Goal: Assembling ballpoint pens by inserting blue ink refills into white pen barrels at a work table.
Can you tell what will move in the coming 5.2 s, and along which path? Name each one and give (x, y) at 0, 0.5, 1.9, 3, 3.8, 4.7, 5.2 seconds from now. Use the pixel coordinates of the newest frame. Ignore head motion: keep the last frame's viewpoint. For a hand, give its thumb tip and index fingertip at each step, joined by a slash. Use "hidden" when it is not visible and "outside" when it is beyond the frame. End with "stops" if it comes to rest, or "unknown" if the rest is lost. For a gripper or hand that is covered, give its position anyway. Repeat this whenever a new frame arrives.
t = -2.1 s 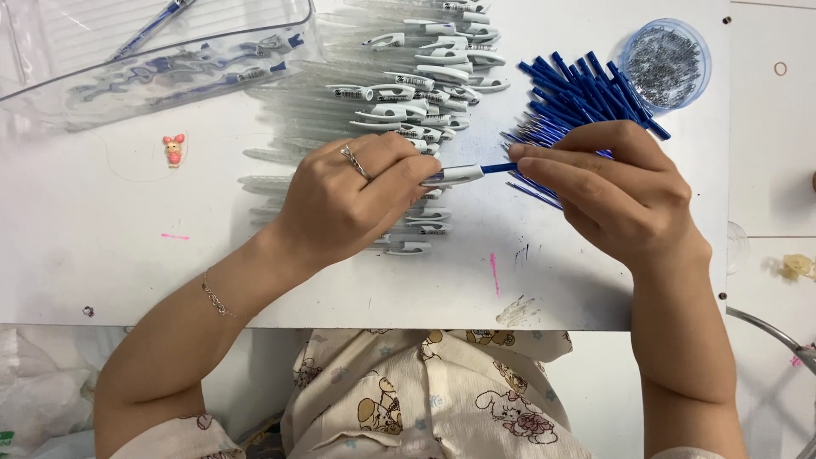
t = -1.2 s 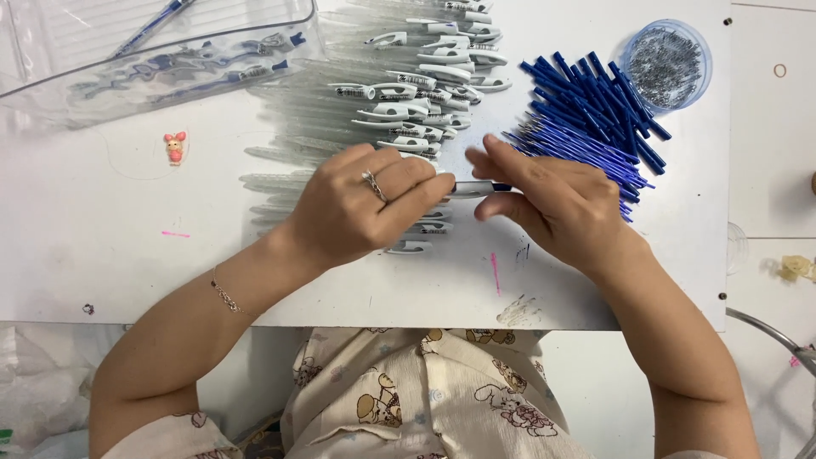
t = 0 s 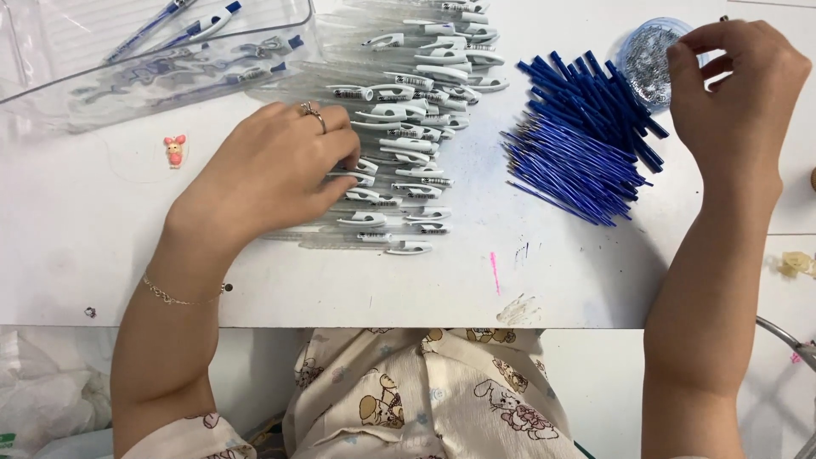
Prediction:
clear pen barrel with white clip: (360, 166) (362, 181) (430, 180) (432, 182) (435, 182) (438, 186) (440, 161)
thin blue ink refill: hidden hidden hidden (553, 134) (468, 182) (451, 188) hidden
small metal spring: (676, 42) (687, 28) hidden hidden hidden hidden hidden
left hand: (348, 174)/(341, 165) (344, 173)/(347, 171) (424, 185)/(419, 178) (427, 184)/(418, 184) (426, 186)/(425, 181) (432, 187)/(426, 186) (421, 180)/(425, 163)
right hand: (679, 48)/(679, 48) (694, 39)/(687, 29) (513, 153)/(517, 129) (565, 128)/(563, 129) (495, 161)/(488, 177) (472, 182)/(461, 185) (644, 110)/(647, 125)

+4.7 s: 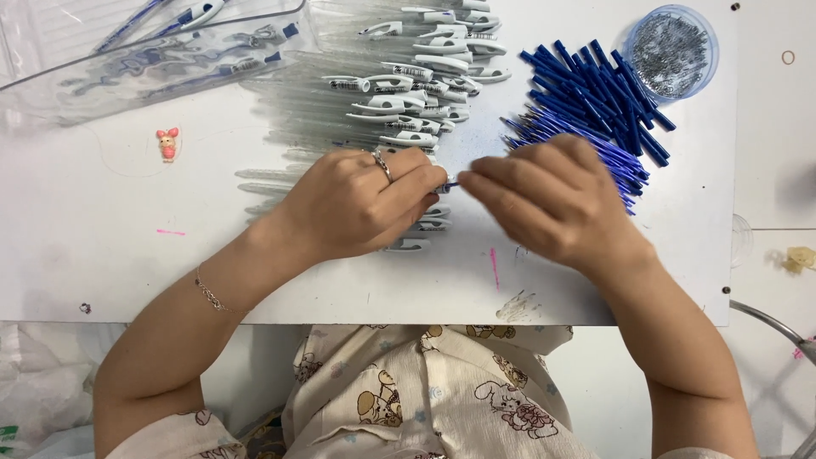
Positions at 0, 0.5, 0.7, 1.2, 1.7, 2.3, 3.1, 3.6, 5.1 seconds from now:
clear pen barrel with white clip: (436, 187) (422, 172) (427, 176) (434, 154) (432, 157) (435, 162) (329, 49) hidden hidden
clear pen barrel with white clip: hidden hidden hidden hidden hidden hidden (326, 188) (326, 188) (361, 188)
dark blue pen plunger: hidden hidden (645, 138) (612, 111) (499, 145) (485, 153) (360, 44) hidden hidden
left hand: (432, 183)/(425, 183) (420, 177)/(424, 159) (422, 178)/(429, 161) (408, 143)/(435, 140) (427, 152)/(433, 136) (428, 160)/(439, 143) (320, 52)/(313, 31) (185, 8)/(178, 15) (359, 186)/(347, 187)
right hand: (473, 179)/(462, 181) (653, 103)/(655, 118) (650, 140)/(661, 146) (623, 115)/(625, 109) (537, 131)/(545, 141) (512, 144)/(522, 154) (508, 130)/(540, 70) (668, 63)/(667, 46) (489, 141)/(484, 144)

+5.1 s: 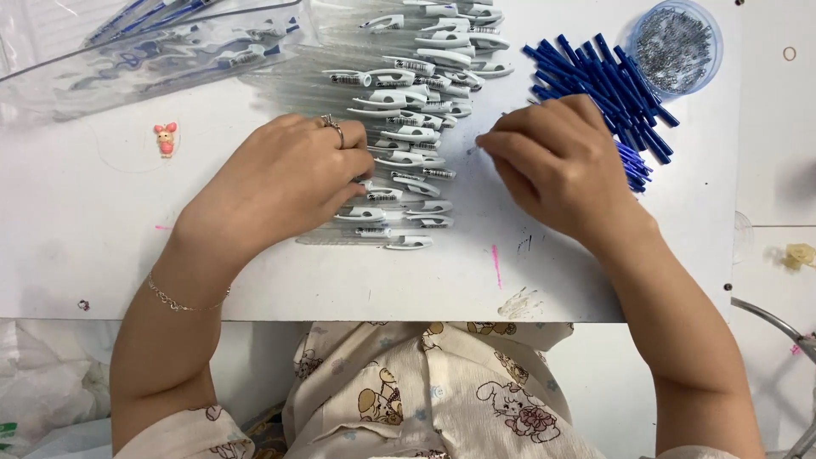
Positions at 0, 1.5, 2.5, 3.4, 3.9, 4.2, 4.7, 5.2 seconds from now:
clear pen barrel with white clip: (361, 186) (428, 179) (403, 152) (429, 166) (436, 180) (428, 152) (418, 141) (431, 154)
dark blue pen plunger: hidden hidden hidden hidden hidden hidden (598, 90) (483, 149)
thin blue ink refill: hidden hidden (552, 141) (480, 163) (477, 174) hidden hidden hidden
small metal spring: (473, 149) (449, 190) hidden hidden hidden hidden hidden hidden
left hand: (359, 184)/(346, 185) (431, 194)/(428, 182) (424, 164)/(425, 135) (428, 164)/(439, 149) (437, 183)/(451, 165) (423, 154)/(437, 130) (415, 146)/(424, 122) (439, 160)/(440, 139)
right hand: (491, 139)/(486, 142) (476, 185)/(459, 187) (562, 140)/(565, 140) (514, 151)/(505, 153) (483, 174)/(472, 169) (531, 160)/(533, 133) (606, 94)/(603, 90) (532, 146)/(510, 141)

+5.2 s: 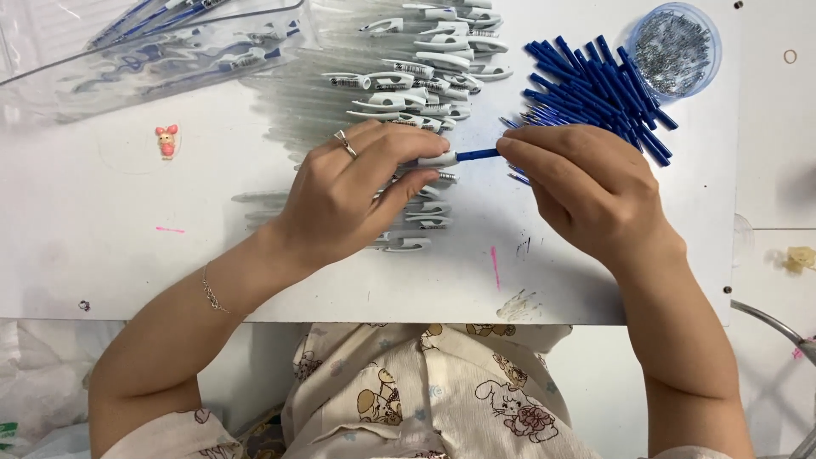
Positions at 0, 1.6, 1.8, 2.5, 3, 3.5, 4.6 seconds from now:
clear pen barrel with white clip: (427, 161) hidden (119, 6) stops
clear pen barrel with white clip: hidden hidden hidden (393, 160) (438, 184) stops
dark blue pen plunger: (481, 154) hidden (179, 68) stops
thin blue ink refill: hidden hidden hidden hidden hidden (547, 105) (478, 175)
small metal spring: hidden hidden hidden (501, 130) (472, 175) hidden hidden
left hand: (436, 166)/(437, 145) (208, 9)/outside (335, 167)/(326, 149) (385, 172)/(369, 160) (428, 192)/(418, 182) (418, 173)/(418, 168) (419, 172)/(421, 169)
right hand: (529, 152)/(507, 147) (659, 64)/(663, 44) (662, 68)/(660, 59) (538, 121)/(511, 132) (501, 166)/(483, 170) (556, 113)/(550, 105) (517, 146)/(486, 164)

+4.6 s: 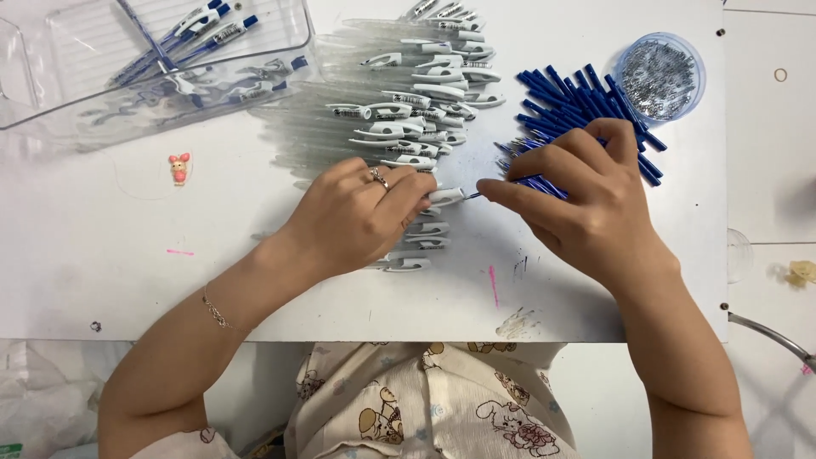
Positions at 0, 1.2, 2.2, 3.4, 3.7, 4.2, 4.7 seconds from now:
clear pen barrel with white clip: (437, 198) (448, 201) (438, 190) (446, 203) (430, 183) (282, 124) (116, 59)
dark blue pen plunger: hidden hidden (589, 109) (472, 207) (456, 185) (310, 109) (147, 24)
left hand: (420, 192)/(422, 190) (425, 202)/(449, 185) (415, 185)/(437, 176) (443, 206)/(442, 202) (414, 165)/(411, 167) (157, 52)/(171, 1) (410, 257)/(384, 229)
right hand: (512, 167)/(483, 185) (501, 221)/(484, 216) (595, 120)/(594, 114) (465, 216)/(458, 189) (460, 229)/(469, 155) (647, 84)/(644, 69) (651, 95)/(648, 93)

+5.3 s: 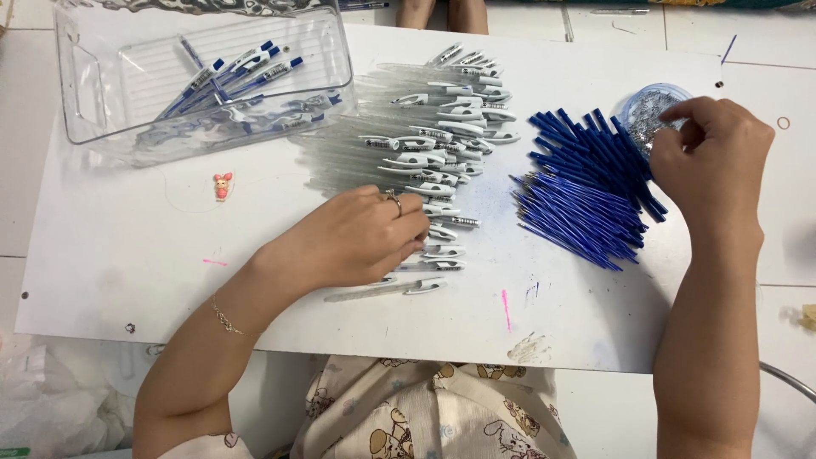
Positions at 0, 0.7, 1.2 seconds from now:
clear pen barrel with white clip: (423, 232) (432, 207) (433, 208)
small metal spring: hidden (667, 116) (652, 127)
left hand: (418, 240)/(406, 239) (408, 206)/(418, 211) (414, 209)/(419, 213)
right hand: (682, 142)/(662, 125) (680, 121)/(664, 126) (668, 131)/(654, 127)

